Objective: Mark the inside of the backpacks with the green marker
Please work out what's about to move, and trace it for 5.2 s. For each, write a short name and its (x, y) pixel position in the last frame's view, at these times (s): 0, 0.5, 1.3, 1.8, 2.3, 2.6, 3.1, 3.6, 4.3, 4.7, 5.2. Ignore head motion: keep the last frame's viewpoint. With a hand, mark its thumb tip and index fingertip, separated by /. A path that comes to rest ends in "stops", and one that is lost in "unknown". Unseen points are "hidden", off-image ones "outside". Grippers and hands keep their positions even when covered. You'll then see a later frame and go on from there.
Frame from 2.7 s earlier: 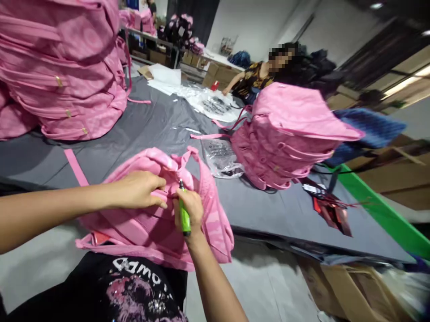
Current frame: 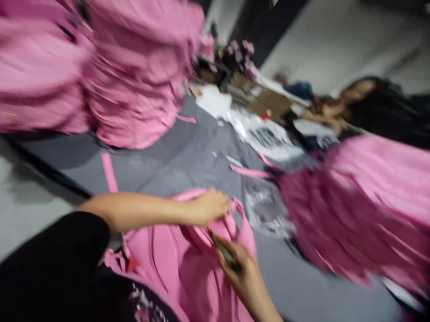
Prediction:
green marker: (225, 252) (224, 249) (222, 248) (219, 248) (215, 241) (210, 235) (208, 231) (211, 233) (208, 232) (203, 230) (278, 239)
pink backpack: (185, 264) (191, 249) (194, 250) (202, 256) (204, 261) (204, 262) (205, 258) (204, 258) (202, 256) (188, 249) (192, 248)
left hand: (215, 219)/(229, 212) (211, 218)/(231, 203) (212, 218)/(229, 205) (191, 218)/(229, 196) (193, 212)/(227, 198) (194, 210)/(226, 197) (193, 209)/(226, 197) (191, 208)/(224, 198) (191, 209)/(223, 197) (192, 205)/(219, 195) (189, 202)/(216, 195)
right hand: (215, 247)/(210, 234) (217, 247)/(214, 235) (216, 244)/(213, 234) (212, 242)/(211, 233) (208, 236)/(208, 226) (205, 232)/(204, 221) (204, 230)/(203, 220) (203, 228)/(202, 218) (203, 226)/(202, 217) (198, 224)/(197, 218) (277, 241)/(275, 234)

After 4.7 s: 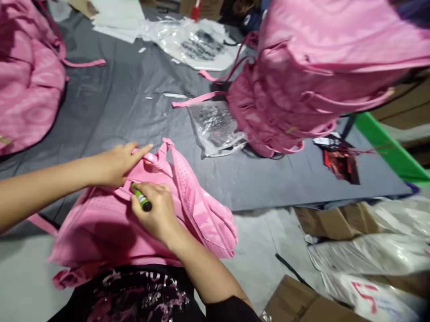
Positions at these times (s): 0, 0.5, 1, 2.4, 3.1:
green marker: (140, 197) (230, 150) (240, 150) (155, 196) (146, 185)
pink backpack: (141, 219) (146, 214) (153, 207) (135, 232) (122, 226)
left hand: (126, 177)/(151, 146) (122, 174)/(149, 148) (122, 171)/(148, 149) (117, 205)/(120, 188) (115, 201)/(101, 169)
right hand: (132, 195)/(128, 189) (229, 151)/(227, 146) (216, 148)/(217, 146) (156, 195)/(151, 197) (144, 186)/(137, 187)

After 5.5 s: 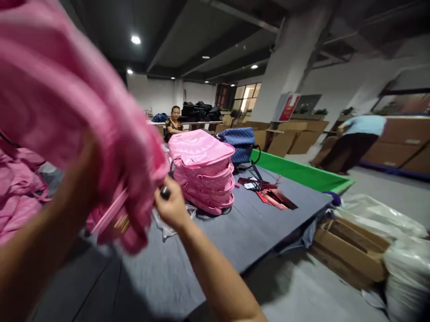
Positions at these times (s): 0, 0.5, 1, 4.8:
green marker: (165, 192) (256, 192) hidden outside
pink backpack: (81, 125) (219, 149) (234, 155) (84, 225)
right hand: (150, 191)/(143, 182) (242, 187)/(239, 184) (226, 212)/(222, 212) outside

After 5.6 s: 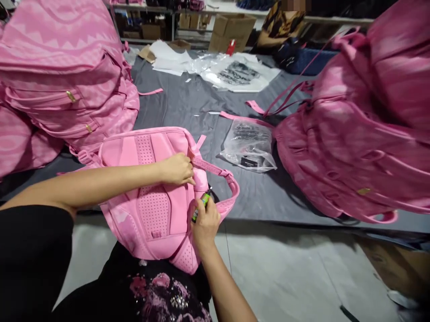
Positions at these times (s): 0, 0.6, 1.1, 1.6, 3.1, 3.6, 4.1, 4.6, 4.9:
green marker: (201, 207) (213, 186) (200, 186) (200, 184) hidden hidden (185, 218) (204, 213) (207, 198)
pink backpack: (153, 192) (151, 185) (147, 181) (147, 180) (150, 179) (120, 178) (149, 227) (179, 225) (179, 223)
left hand: (194, 182)/(184, 174) (183, 188)/(179, 174) (181, 183)/(177, 180) (180, 181)/(177, 179) (177, 177)/(176, 173) (159, 184)/(157, 185) (166, 190)/(179, 165) (177, 193)/(202, 166) (183, 181)/(197, 163)
right hand: (198, 209)/(197, 199) (202, 185)/(205, 182) (189, 178)/(191, 182) (188, 177)/(190, 181) unknown

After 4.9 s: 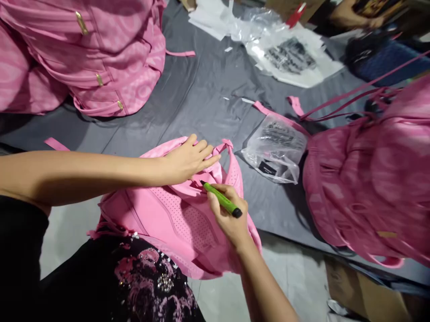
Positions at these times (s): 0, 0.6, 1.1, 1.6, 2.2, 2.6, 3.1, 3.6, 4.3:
green marker: (222, 199) (211, 191) (212, 190) (213, 190) (206, 193) (189, 186) (179, 184) stops
pink backpack: (181, 213) (176, 201) (177, 201) (178, 201) (182, 210) (180, 217) (180, 215) (173, 208) (172, 205)
left hand: (196, 170)/(219, 155) (196, 167)/(216, 154) (197, 169)/(222, 155) (198, 170)/(223, 155) (175, 173)/(210, 143) (155, 170)/(186, 135) (154, 160)/(185, 137) stops
right hand: (208, 195)/(208, 188) (202, 191)/(194, 181) (201, 189)/(193, 180) (202, 190)/(197, 180) (195, 191)/(190, 180) (179, 186)/(173, 177) (169, 183)/(164, 172) (167, 179)/(165, 171) (167, 176)/(164, 170)

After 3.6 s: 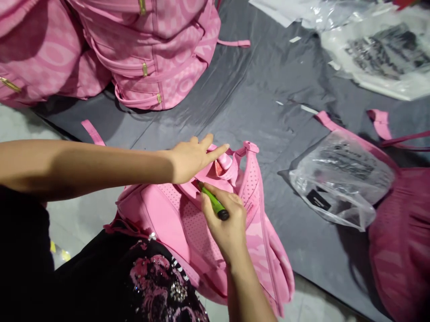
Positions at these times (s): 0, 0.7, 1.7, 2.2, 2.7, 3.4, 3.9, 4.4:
green marker: (213, 201) (212, 200) (198, 191) (332, 206) (333, 219) (337, 271) (223, 197) (198, 188)
pink backpack: (202, 228) (200, 224) (187, 212) (193, 213) (195, 213) (202, 254) (196, 228) (196, 222)
small black card: (318, 200) (318, 200) (318, 200) (318, 200) (320, 197) (260, 200) (203, 183) hidden
left hand: (186, 164)/(226, 146) (187, 164)/(226, 145) (188, 162)/(219, 144) (185, 161)/(213, 144) (189, 159)/(214, 142) (266, 206)/(252, 203) (176, 186)/(186, 181) (176, 181)/(178, 140)
right hand: (200, 193)/(198, 183) (200, 190)/(198, 182) (193, 188)/(191, 182) (338, 210)/(333, 202) (329, 207)/(326, 204) (292, 228)/(290, 214) (224, 196)/(210, 189) (201, 188)/(199, 193)

